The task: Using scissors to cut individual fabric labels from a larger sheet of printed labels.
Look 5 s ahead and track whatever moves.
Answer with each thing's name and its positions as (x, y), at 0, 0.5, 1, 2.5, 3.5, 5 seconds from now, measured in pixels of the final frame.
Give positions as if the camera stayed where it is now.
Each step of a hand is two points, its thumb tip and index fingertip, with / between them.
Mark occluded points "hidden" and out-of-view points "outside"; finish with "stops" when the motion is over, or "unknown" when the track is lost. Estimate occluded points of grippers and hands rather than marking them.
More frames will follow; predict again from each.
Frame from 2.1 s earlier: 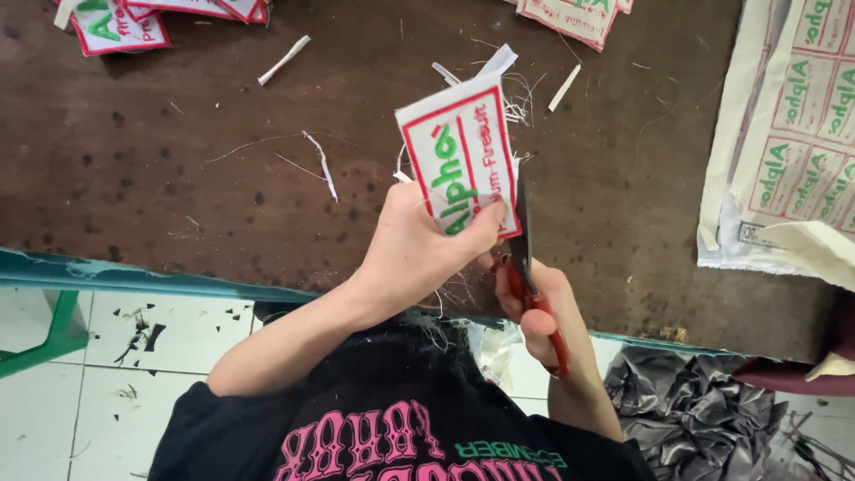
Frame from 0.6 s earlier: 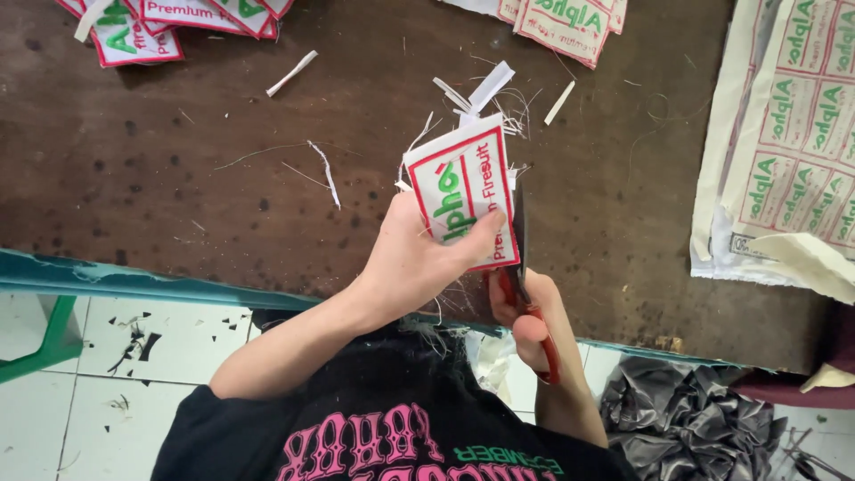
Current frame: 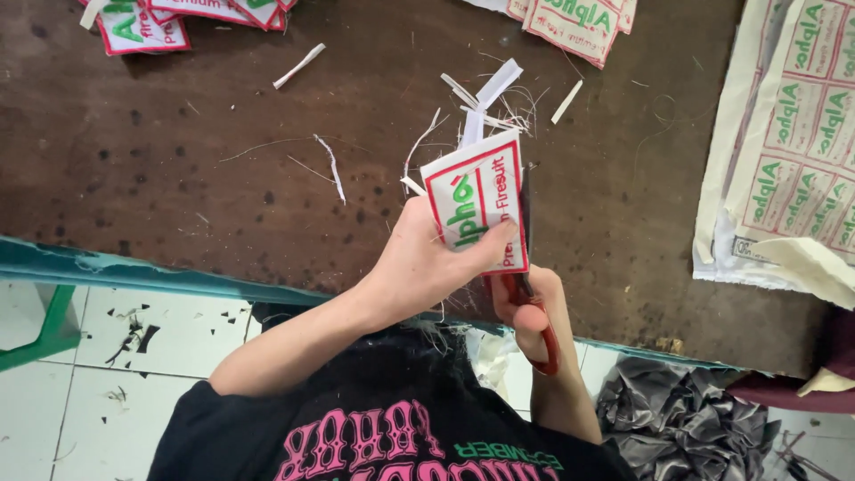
red-handled scissors: (525, 274) (528, 275) (527, 276) (521, 279) (581, 230) (510, 269)
single Alpha fabric label: (478, 207) (481, 220) (480, 235) (474, 254) (465, 252) (428, 195)
left hand: (507, 232)/(511, 211) (502, 207)/(500, 200) (507, 220)/(505, 209) (499, 229)/(491, 228) (528, 299)/(534, 203) (506, 190)/(489, 204)
right hand: (539, 332)/(507, 322) (536, 335)/(504, 317) (536, 333)/(498, 319) (540, 333)/(484, 321) (524, 238)/(510, 240) (547, 333)/(467, 304)

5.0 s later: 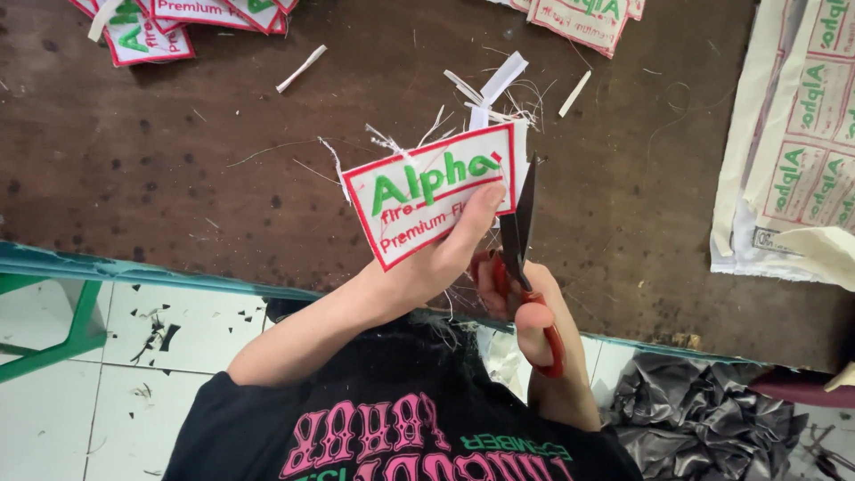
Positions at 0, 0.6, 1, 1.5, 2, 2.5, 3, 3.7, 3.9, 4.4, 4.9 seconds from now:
red-handled scissors: (517, 267) (518, 264) (518, 266) (521, 267) (518, 271) (569, 256) (578, 259) (576, 265) (577, 265) (579, 268) (561, 272)
single Alpha fabric label: (433, 194) (444, 207) (449, 219) (453, 238) (449, 249) (416, 183) outside outside outside outside hidden
strip of Alpha fabric labels: (580, 20) (580, 20) (580, 20) (580, 20) (580, 20) (580, 20) (580, 20) outside outside (703, 149) (592, 186)
left hand: (509, 189)/(492, 203) (511, 221)/(492, 206) (508, 232)/(503, 210) (496, 240)/(507, 219) (496, 270)/(498, 236) (454, 231)/(442, 227) outside (582, 1)/outside outside (615, 167)/(614, 175) (528, 254)/(519, 203)
right hand: (554, 333)/(474, 302) (551, 330)/(489, 305) (549, 326)/(490, 306) (538, 318)/(473, 275) (537, 327)/(463, 265) (607, 286)/(526, 293) (596, 280)/(531, 295) (570, 268)/(526, 293) (568, 266)/(527, 293) (631, 279)/(532, 310) (596, 276)/(534, 318)

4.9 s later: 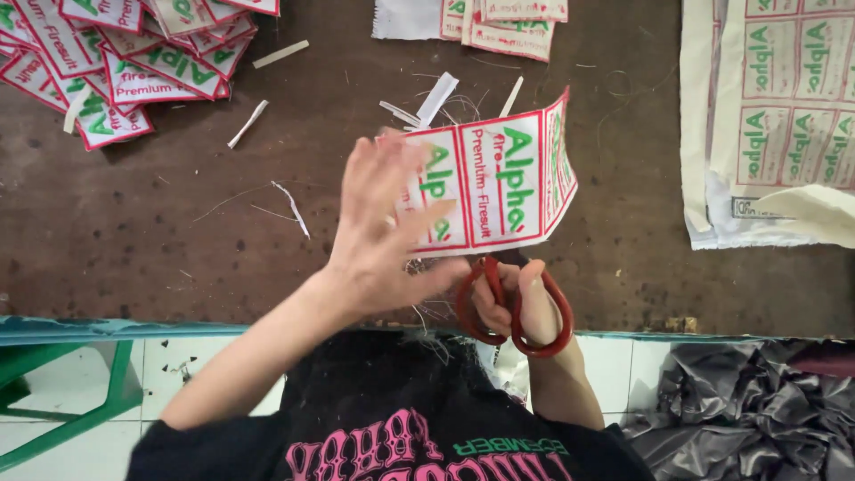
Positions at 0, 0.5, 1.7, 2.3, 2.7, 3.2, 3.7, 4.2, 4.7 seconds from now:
red-handled scissors: (512, 267) (506, 280) (485, 289) (484, 285) (477, 284) stops
strip of Alpha fabric labels: (488, 180) (461, 162) (403, 142) (407, 147) (415, 158) (421, 169) (426, 175) (437, 191) (446, 198)
left hand: (468, 254)/(445, 207) (442, 201)/(447, 204) (429, 181)/(426, 162) (437, 185)/(434, 165) (442, 197)/(440, 181) (443, 207)/(447, 189) (448, 194)/(447, 184) (447, 206)/(453, 195) (430, 188)/(425, 194)
right hand: (539, 266)/(498, 317) (561, 294)/(482, 336) (522, 336)/(457, 317) (518, 334)/(466, 322) (512, 326)/(460, 325) (502, 320)/(463, 324) (503, 319)/(458, 319) (500, 314)/(465, 324) (496, 316)/(462, 329)

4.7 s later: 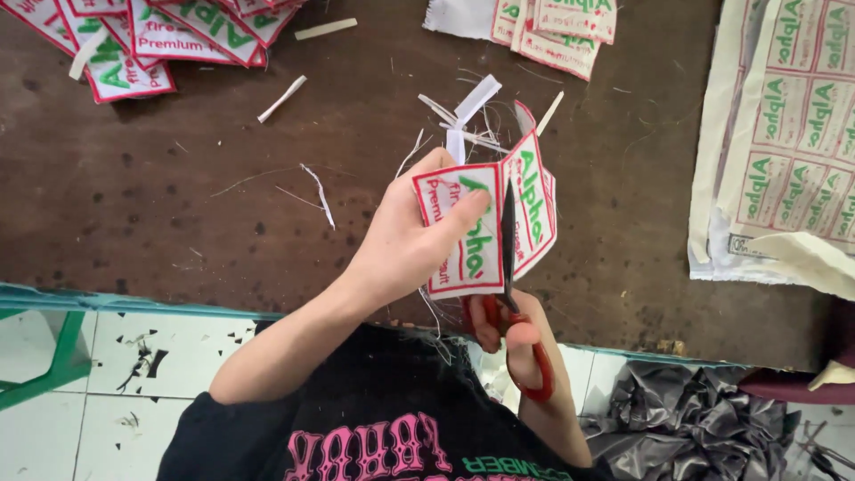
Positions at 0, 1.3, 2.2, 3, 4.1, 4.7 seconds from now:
red-handled scissors: (508, 297) (514, 287) (549, 262) (551, 263) (508, 328) (507, 318)
strip of Alpha fabric labels: (498, 214) (550, 228) (600, 224) stops
single Alpha fabric label: hidden (480, 246) (504, 218) (451, 268) (418, 256) (425, 256)
left hand: (479, 200)/(470, 204) (505, 208)/(502, 206) (526, 193)/(528, 189) (492, 284)/(494, 286) (496, 257)/(464, 288) (501, 254)/(472, 284)
right hand: (538, 338)/(482, 341) (540, 317)/(474, 315) (590, 279)/(505, 296) (499, 272)/(488, 286) (535, 384)/(477, 362) (529, 366)/(495, 353)

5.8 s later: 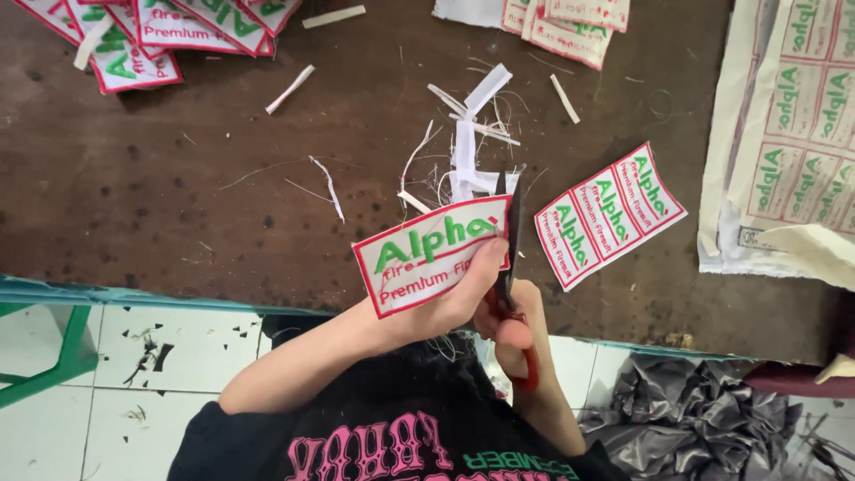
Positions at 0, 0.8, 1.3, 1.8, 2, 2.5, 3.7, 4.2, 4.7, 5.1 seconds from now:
red-handled scissors: (505, 291) (500, 288) (505, 291) (557, 257) (569, 258) (583, 268) (534, 291) (538, 291) (614, 348) (625, 355)
single Alpha fabric label: (433, 255) (426, 260) (430, 252) (451, 257) (471, 257) (479, 304) (446, 172) (431, 152) outside hidden
bunch of white fabric trimmings: (466, 154) (466, 154) (466, 154) (466, 154) (466, 154) (466, 154) (466, 154) (466, 154) (466, 154) (477, 204)
left hand: (516, 264)/(506, 251) (508, 287)/(503, 260) (514, 291)/(509, 256) (519, 291)/(516, 249) (472, 276)/(497, 231) (465, 339)/(466, 344) (492, 217)/(490, 233) (470, 190)/(465, 209) unknown
right hand: (487, 316)/(483, 325) (518, 329)/(481, 325) (530, 351)/(479, 326) (499, 263)/(494, 267) (511, 269)/(510, 271) (526, 271)/(523, 280) (553, 352)/(514, 310) (553, 342)/(516, 327) (657, 394)/(563, 372) (665, 397)/(573, 376)

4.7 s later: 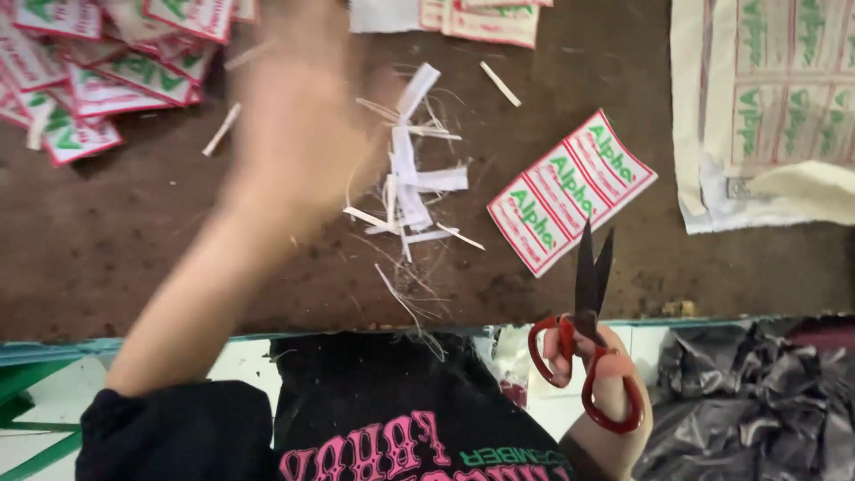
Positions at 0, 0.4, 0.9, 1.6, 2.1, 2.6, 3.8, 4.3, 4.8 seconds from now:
red-handled scissors: (586, 323) (606, 328) (614, 343) (602, 349) (506, 334) (472, 330) (461, 306) (463, 306) (463, 295)
strip of Alpha fabric labels: (572, 192) (572, 192) (572, 192) (573, 190) (454, 194) (464, 185) (440, 173) (439, 169) (440, 156)
bunch of white fabric trimmings: (407, 174) (412, 199) (379, 325) stops
right hand: (625, 366)/(546, 354) (644, 368)/(561, 357) (653, 384)/(569, 367) (633, 386)/(555, 364) (542, 364)/(478, 367) (498, 365)/(446, 354) (476, 346)/(476, 346) (470, 343)/(449, 329) (470, 335)/(475, 336)

